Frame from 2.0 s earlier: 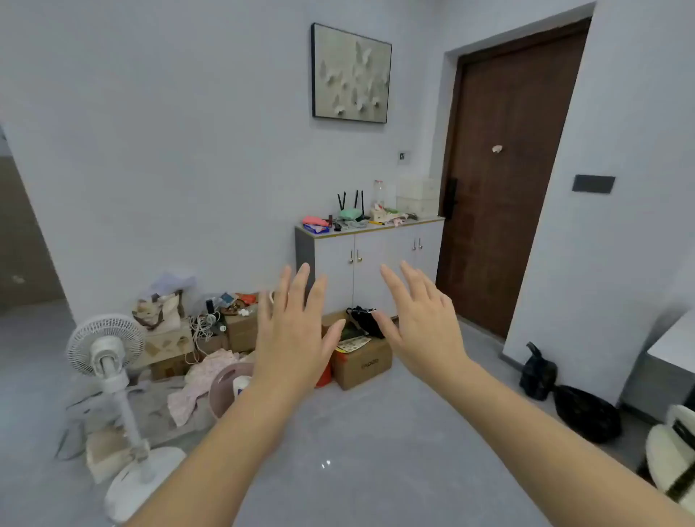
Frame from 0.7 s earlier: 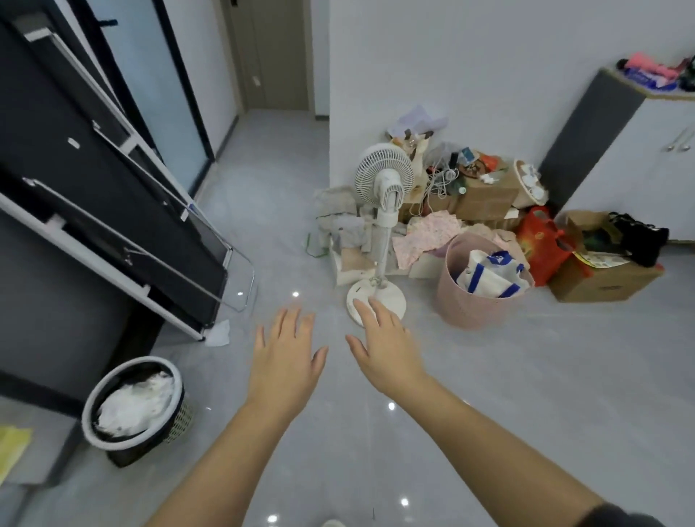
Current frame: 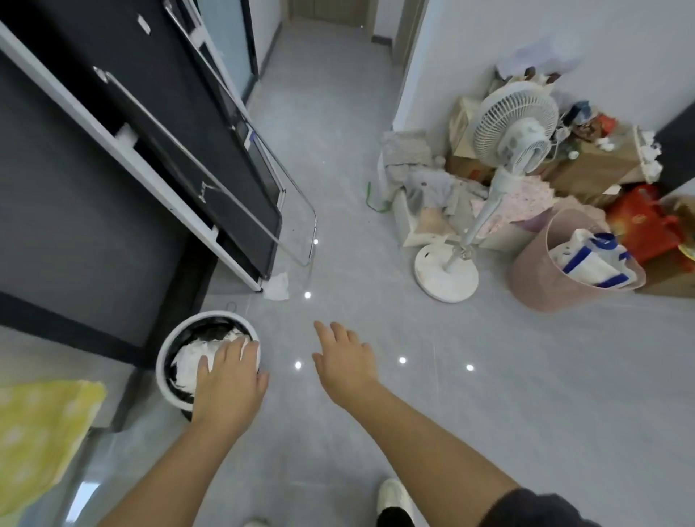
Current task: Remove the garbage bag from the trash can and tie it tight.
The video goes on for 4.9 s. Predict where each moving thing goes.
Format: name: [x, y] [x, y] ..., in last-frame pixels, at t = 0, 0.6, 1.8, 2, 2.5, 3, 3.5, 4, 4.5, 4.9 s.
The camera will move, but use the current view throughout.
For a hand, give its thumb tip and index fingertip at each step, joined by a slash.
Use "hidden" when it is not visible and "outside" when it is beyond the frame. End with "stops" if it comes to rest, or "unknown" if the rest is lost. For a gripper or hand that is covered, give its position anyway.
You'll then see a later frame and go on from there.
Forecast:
white plastic bin ring: [207, 359] [207, 359] [242, 343] [286, 332] [326, 343] [320, 348] stops
black garbage bag with paper waste: [203, 362] [203, 362] [203, 362] [203, 362] [203, 362] [203, 362] [203, 362] [221, 366] [222, 363] [222, 361]
left hand: [261, 382]/[252, 357] [194, 363]/[180, 353] [189, 336]/[191, 345] [243, 320]/[245, 324] [287, 350]/[295, 335] [292, 359]/[294, 351] [299, 344]/[300, 337] [178, 355]/[187, 348] [179, 393]/[189, 395] [180, 396]/[190, 390]
right hand: [317, 350]/[321, 320] [254, 343]/[261, 329] [286, 311]/[288, 308] [329, 312]/[330, 306] [361, 333]/[364, 332] [348, 346]/[356, 337] [332, 337]/[337, 326] [258, 340]/[257, 350] [262, 363]/[258, 366] [273, 363]/[263, 366]

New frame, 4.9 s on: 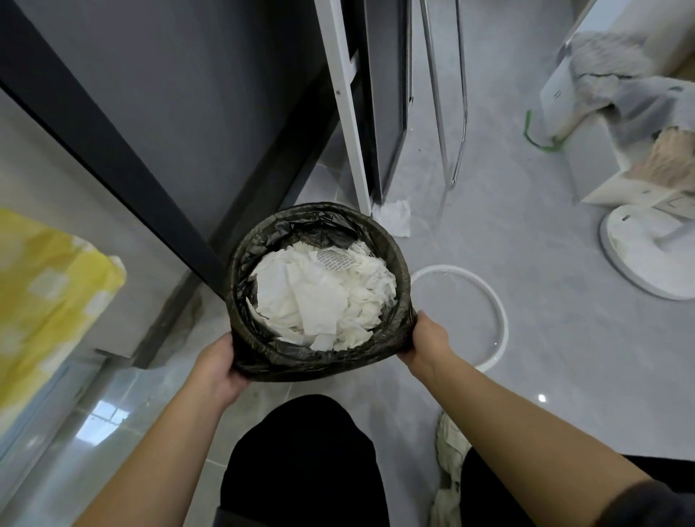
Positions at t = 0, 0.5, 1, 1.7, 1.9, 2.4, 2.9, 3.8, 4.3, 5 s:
black garbage bag with paper waste: [320, 293] [318, 291] [315, 294] [318, 288] [317, 291] [318, 289] [319, 286] [331, 275] [340, 277] [310, 280]
left hand: [247, 334]/[262, 329] [220, 313]/[227, 315] [239, 332]/[229, 324] [220, 297]/[225, 292] [186, 263]/[181, 275] [230, 229]/[211, 245] [206, 212]/[195, 192] [240, 212]/[237, 237] [264, 234]/[264, 229] [284, 232]/[302, 225]
right hand: [414, 315]/[397, 317] [388, 302]/[408, 300] [415, 331]/[409, 334] [404, 333]/[405, 336] [431, 285]/[437, 291] [404, 241]/[415, 261] [434, 220]/[423, 216] [455, 252]/[435, 263] [459, 257]/[460, 264] [321, 249]/[288, 208]

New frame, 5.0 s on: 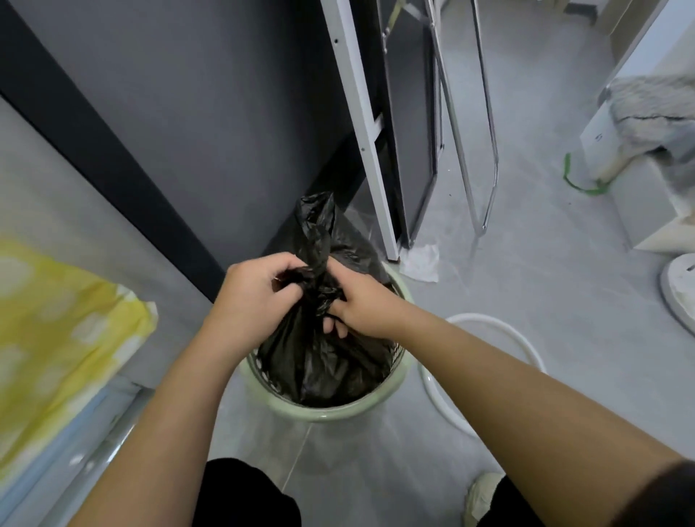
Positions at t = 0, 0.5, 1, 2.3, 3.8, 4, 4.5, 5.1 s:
black garbage bag with paper waste: [324, 331] [313, 343] [312, 320] [439, 278] [465, 388] [481, 397] [461, 407] [469, 410]
left hand: [297, 286]/[313, 280] [257, 277]/[262, 272] [243, 330]/[245, 339] [286, 281]/[276, 268] [457, 341]/[477, 339] [466, 338]/[467, 333] [467, 348]/[482, 348] [481, 360]/[499, 333]
right hand: [335, 302]/[305, 261] [314, 304]/[311, 323] [324, 269]/[323, 290] [518, 165]/[498, 182] [516, 342]/[498, 351] [523, 340]/[499, 344] [511, 345]/[486, 350] [505, 330]/[497, 331]

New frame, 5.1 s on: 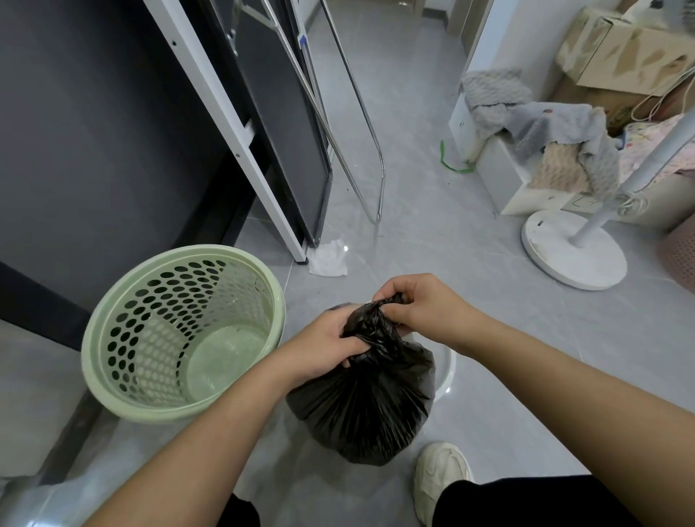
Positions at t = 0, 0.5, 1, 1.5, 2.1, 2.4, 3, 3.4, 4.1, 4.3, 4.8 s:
black garbage bag with paper waste: [364, 391] [356, 392] [364, 366] [341, 379] [333, 391] [333, 387] [333, 398] [354, 378] [348, 373] [344, 371] [338, 401]
left hand: [370, 342]/[382, 313] [353, 317]/[360, 320] [350, 316]/[352, 319] [334, 313]/[351, 306] [322, 303]/[326, 300] [332, 315]/[324, 305] [326, 301]/[326, 309] [338, 356]/[349, 328] [342, 309]/[346, 309] [347, 307]/[348, 305] [342, 302]/[343, 303]
right hand: [382, 310]/[374, 312] [377, 335]/[375, 308] [408, 283]/[394, 295] [358, 333]/[340, 315] [325, 334]/[331, 330] [345, 322]/[339, 323] [326, 334]/[338, 350] [337, 311]/[346, 326] [349, 308]/[358, 324] [347, 314]/[362, 326] [335, 347]/[331, 354]

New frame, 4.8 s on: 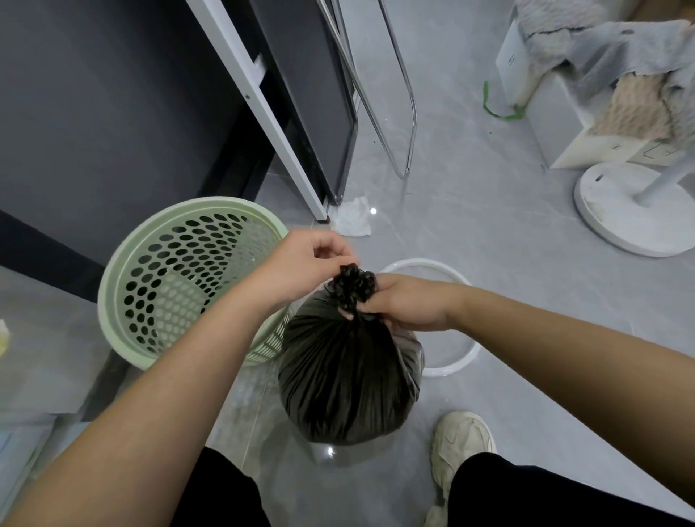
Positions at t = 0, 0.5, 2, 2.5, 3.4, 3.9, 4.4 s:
black garbage bag with paper waste: [350, 367] [375, 349] [383, 345] [370, 356] [379, 357] [374, 352] [368, 358]
left hand: [357, 261]/[358, 261] [358, 308]/[350, 310] [367, 303]/[363, 256] [365, 307]/[373, 309] [367, 290]/[371, 285] [363, 276]/[363, 275] [352, 273]/[350, 280]
right hand: [348, 310]/[343, 317] [379, 282]/[385, 290] [378, 264]/[373, 275] [373, 276]/[367, 281] [380, 287]/[368, 285] [364, 288]/[353, 289] [362, 289]/[351, 297]

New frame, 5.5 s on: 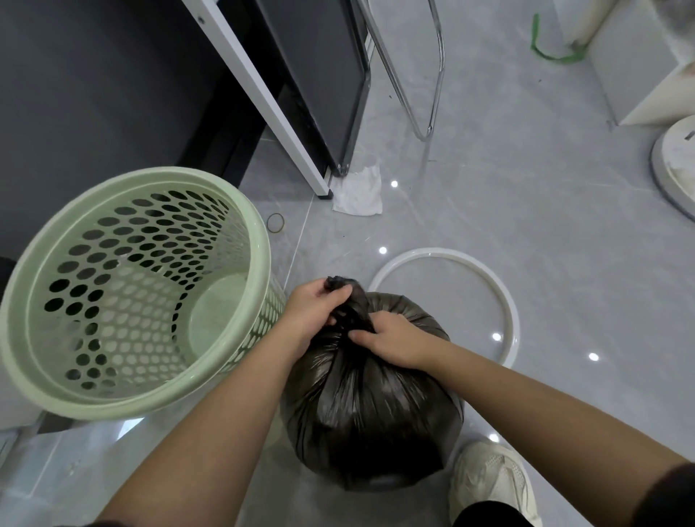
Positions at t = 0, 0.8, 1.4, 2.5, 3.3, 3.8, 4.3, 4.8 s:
black garbage bag with paper waste: [371, 397] [375, 373] [371, 359] [393, 340] [386, 341] [386, 339] [379, 367] [377, 380]
left hand: [350, 288]/[351, 288] [376, 366]/[342, 311] [365, 374]/[327, 307] [375, 326]/[337, 265] [334, 302]/[316, 256] [335, 319]/[347, 269] [347, 309]/[393, 248] [347, 313]/[353, 258]
right hand: [347, 332]/[352, 339] [382, 278]/[377, 301] [361, 296]/[374, 309] [394, 268]/[392, 266] [394, 274]/[397, 284] [378, 272]/[382, 287] [356, 302]/[349, 278] [349, 303]/[353, 309]

